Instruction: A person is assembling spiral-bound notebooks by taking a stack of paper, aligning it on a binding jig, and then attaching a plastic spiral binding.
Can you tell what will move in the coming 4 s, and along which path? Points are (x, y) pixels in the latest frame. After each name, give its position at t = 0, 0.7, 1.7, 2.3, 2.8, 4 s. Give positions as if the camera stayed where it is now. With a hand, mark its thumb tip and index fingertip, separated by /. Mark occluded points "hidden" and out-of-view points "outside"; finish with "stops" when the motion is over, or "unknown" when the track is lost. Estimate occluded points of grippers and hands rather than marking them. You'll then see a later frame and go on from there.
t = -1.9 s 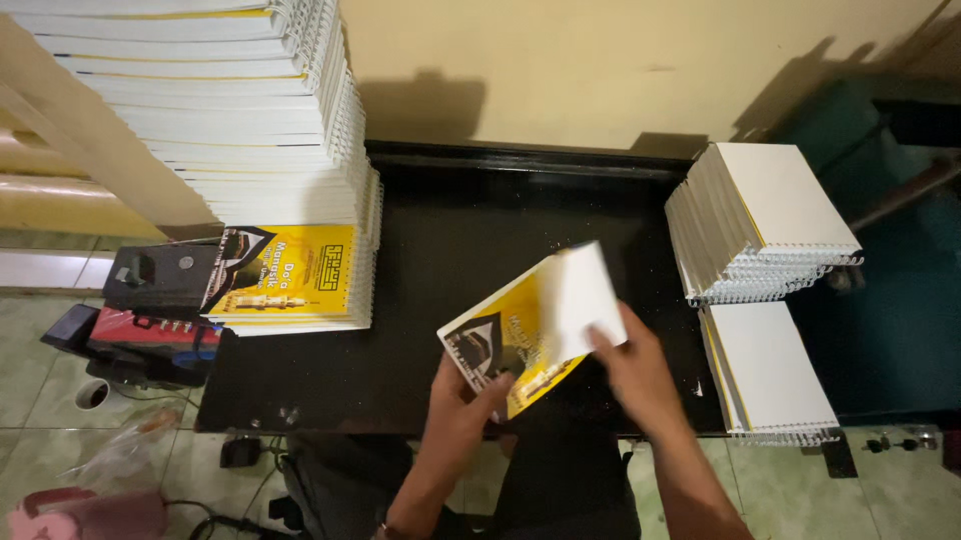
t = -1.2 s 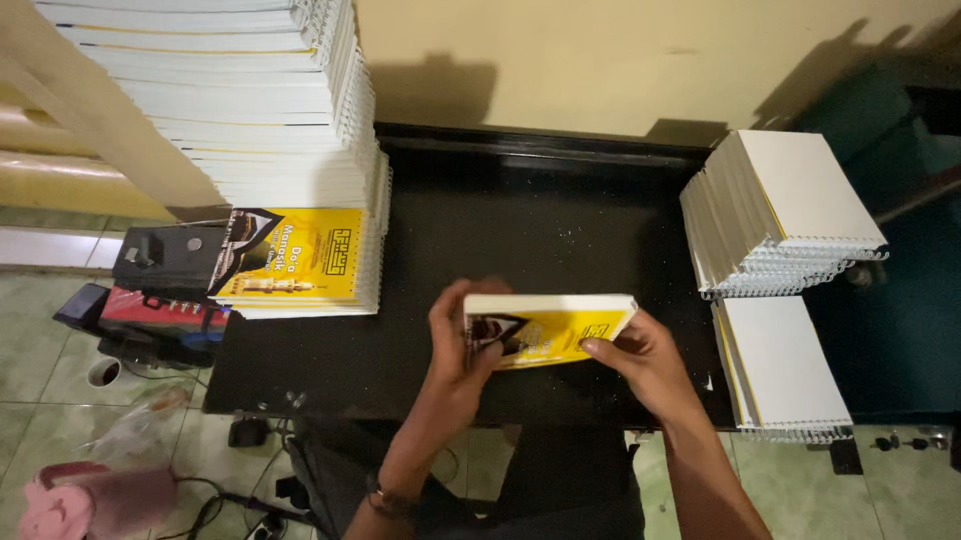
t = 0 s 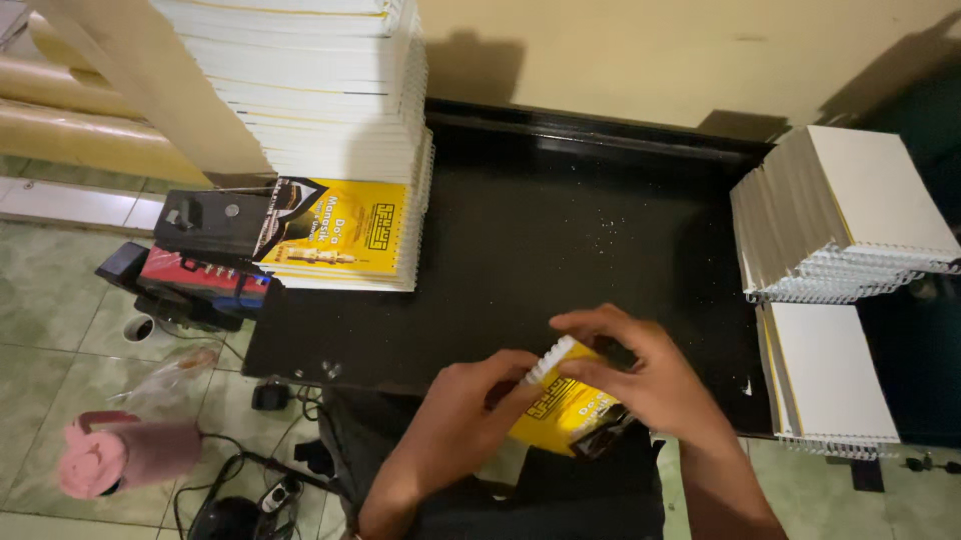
spiral notebook with yellow cover: (571, 402) (582, 346) (336, 220) stops
left hand: (540, 384)/(545, 378) (515, 371)/(514, 355) (266, 237)/(249, 224) (260, 233)/(257, 227) (269, 268)/(248, 239) (511, 346)/(525, 328)
right hand: (562, 365)/(552, 326) (634, 348)/(633, 310) (396, 226)/(416, 211) (394, 236)/(412, 210) (380, 281)/(411, 211) (847, 468)/(853, 449)

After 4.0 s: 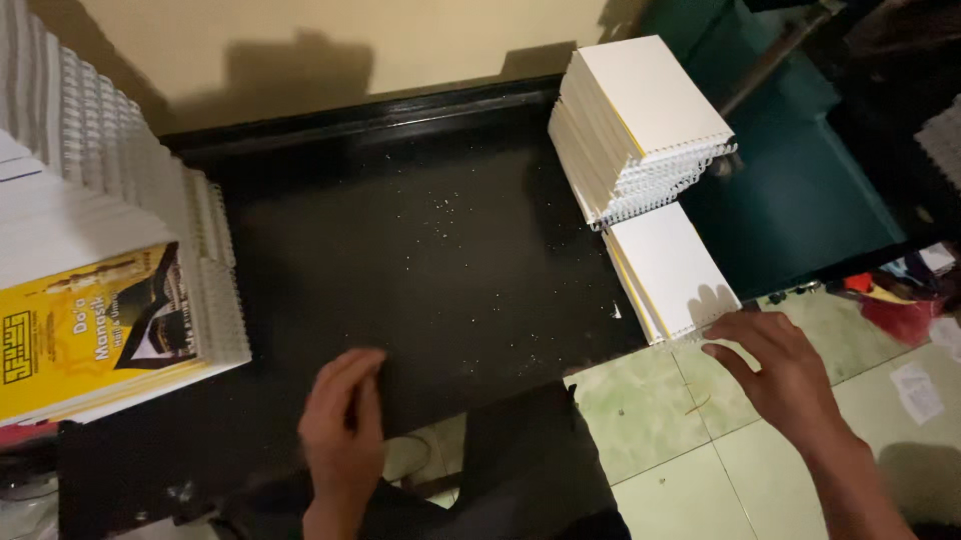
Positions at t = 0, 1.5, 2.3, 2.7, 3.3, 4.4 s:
spiral notebook with yellow cover: (671, 270) (437, 355) (449, 357) (449, 359) (447, 345) (435, 311)
left hand: (368, 380)/(376, 356) (426, 374)/(417, 344) (460, 390)/(459, 334) (462, 392)/(460, 328) (433, 358)/(410, 304) (423, 355)/(357, 318)
right hand: (709, 353)/(708, 335) (454, 371)/(438, 338) (500, 356)/(476, 323) (499, 361)/(479, 324) (477, 328)/(465, 298) (501, 318)/(506, 285)

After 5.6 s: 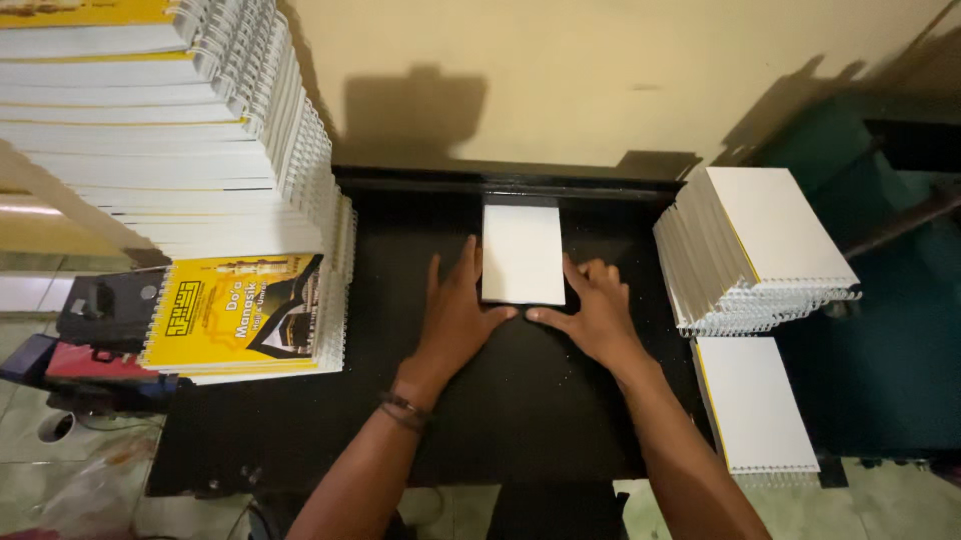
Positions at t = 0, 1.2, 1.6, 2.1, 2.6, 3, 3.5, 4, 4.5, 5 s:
spiral notebook with yellow cover: (522, 252) (527, 251) (528, 250) (529, 250) (528, 250) (529, 248) (525, 257) (517, 306) (528, 369) (546, 340)
left hand: (516, 311)/(474, 235) (516, 299)/(487, 242) (517, 296)/(487, 242) (518, 296)/(486, 244) (515, 298)/(486, 244) (516, 297)/(483, 244) (519, 288)/(482, 252) (491, 267)/(462, 234) (499, 350)/(501, 329) (520, 403)/(525, 347)
right hand: (529, 313)/(559, 255) (538, 304)/(562, 252) (538, 302)/(565, 252) (538, 302)/(565, 255) (539, 303)/(565, 253) (539, 301)/(567, 254) (543, 298)/(561, 268) (575, 288)/(589, 261) (575, 353)/(570, 326) (566, 375)/(552, 335)

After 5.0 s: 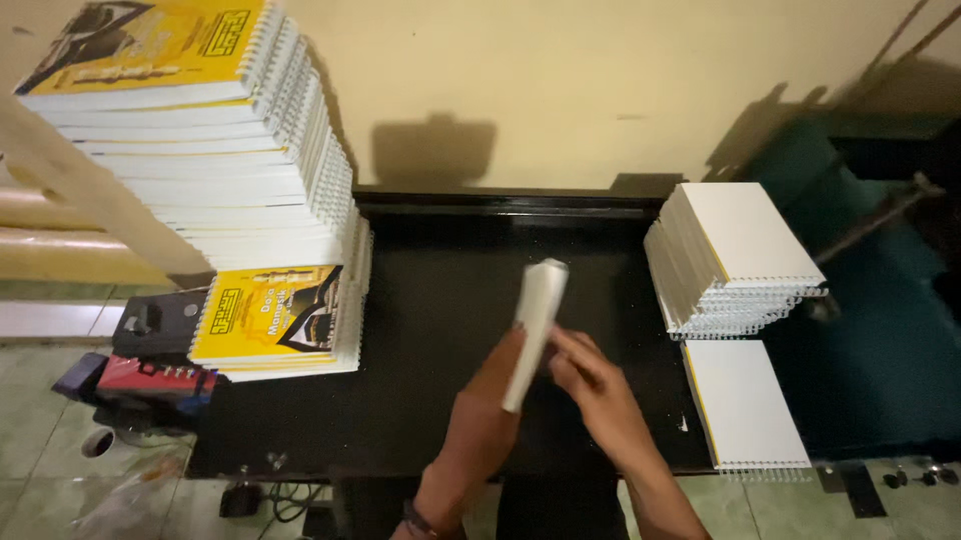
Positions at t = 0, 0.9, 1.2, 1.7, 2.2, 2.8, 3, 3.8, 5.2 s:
spiral notebook with yellow cover: (535, 330) (507, 371) (534, 375) (521, 382) (525, 382) (540, 355) (526, 376) (428, 347) (280, 307)
left hand: (516, 390)/(517, 337) (466, 396)/(452, 353) (498, 386)/(443, 321) (479, 385)/(473, 363) (478, 385)/(469, 371) (473, 382)/(454, 349) (473, 376)/(446, 320) (351, 382)/(321, 345) (158, 350)/(185, 330)
right hand: (555, 362)/(543, 329) (580, 357)/(586, 317) (573, 390)/(574, 360) (585, 376)/(580, 363) (577, 379)/(578, 365) (566, 371)/(572, 348) (549, 384)/(545, 362) (485, 361)/(479, 347) (324, 315)/(356, 285)

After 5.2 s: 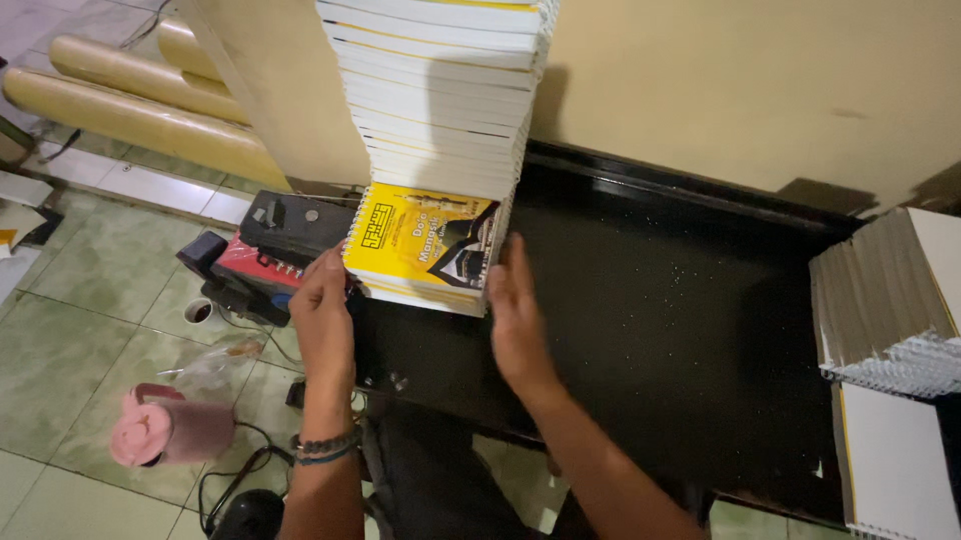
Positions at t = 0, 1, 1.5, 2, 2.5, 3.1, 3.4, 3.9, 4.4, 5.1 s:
spiral notebook with white outer page: (898, 459) (898, 459) (902, 468) (842, 487) (727, 389) (737, 392) (734, 391) (677, 329) (664, 325) (663, 315)
left hand: (330, 256)/(350, 242) (642, 393)/(655, 376) (642, 396)/(648, 372) (766, 439)/(783, 391) (739, 385)/(745, 359) (759, 405)/(759, 378) (740, 391)/(740, 375) (645, 364)/(635, 316) (616, 370)/(621, 323) (640, 366)/(638, 321)
right hand: (498, 263)/(518, 237) (865, 499)/(874, 483) outside outside (773, 398)/(767, 363) (795, 416)/(792, 379) (795, 413)/(797, 376) (729, 274)/(718, 266) (722, 340)/(725, 324) (664, 379)/(711, 326)

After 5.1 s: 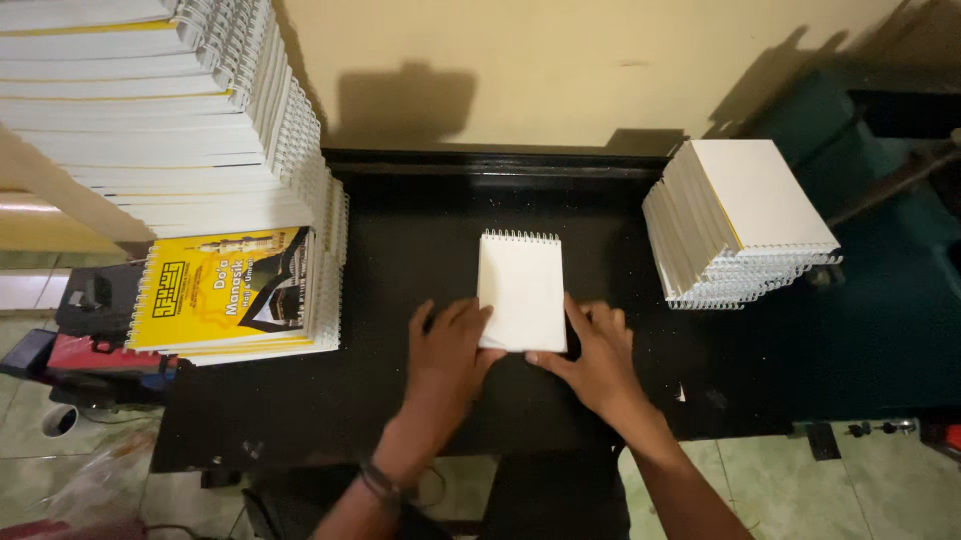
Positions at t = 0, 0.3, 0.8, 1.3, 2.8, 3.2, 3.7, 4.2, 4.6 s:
spiral notebook with white outer page: (521, 293) (523, 236) (522, 232) stops
left hand: (503, 351)/(490, 308) (500, 283)/(482, 240) (490, 250)/(449, 232) (514, 275)/(473, 212) (518, 276)/(475, 214) (518, 274)/(476, 220) stops
right hand: (529, 356)/(562, 291) (535, 292)/(564, 237) (557, 274)/(585, 234) (534, 281)/(561, 228) stops

